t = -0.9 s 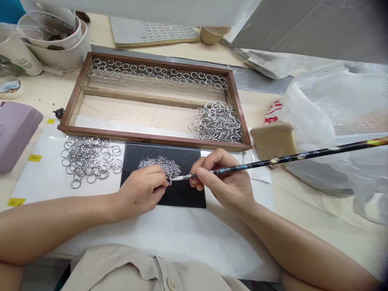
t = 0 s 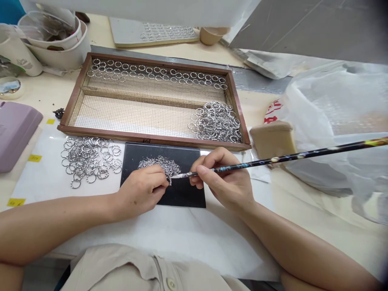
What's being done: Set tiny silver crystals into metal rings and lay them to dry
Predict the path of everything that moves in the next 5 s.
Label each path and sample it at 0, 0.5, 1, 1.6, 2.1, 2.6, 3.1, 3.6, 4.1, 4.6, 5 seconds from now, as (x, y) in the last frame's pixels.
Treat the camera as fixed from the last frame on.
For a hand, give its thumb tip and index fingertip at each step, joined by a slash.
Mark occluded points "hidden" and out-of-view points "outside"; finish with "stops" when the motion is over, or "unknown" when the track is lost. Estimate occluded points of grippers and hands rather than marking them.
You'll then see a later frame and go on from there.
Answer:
long patterned crystal picker pen: (280, 159) (285, 157) (284, 157) (285, 160) (282, 172) (283, 173) (282, 174) (282, 174) (287, 155) (284, 156) (285, 158)
right hand: (198, 166)/(208, 172) (194, 156)/(203, 160) (190, 157)/(201, 160) (200, 164)/(209, 167) (198, 173)/(209, 178) (197, 174)/(208, 180) (198, 174)/(209, 181) (199, 174)/(211, 180) (195, 155)/(205, 160) (193, 156)/(201, 160) (199, 159)/(208, 163)

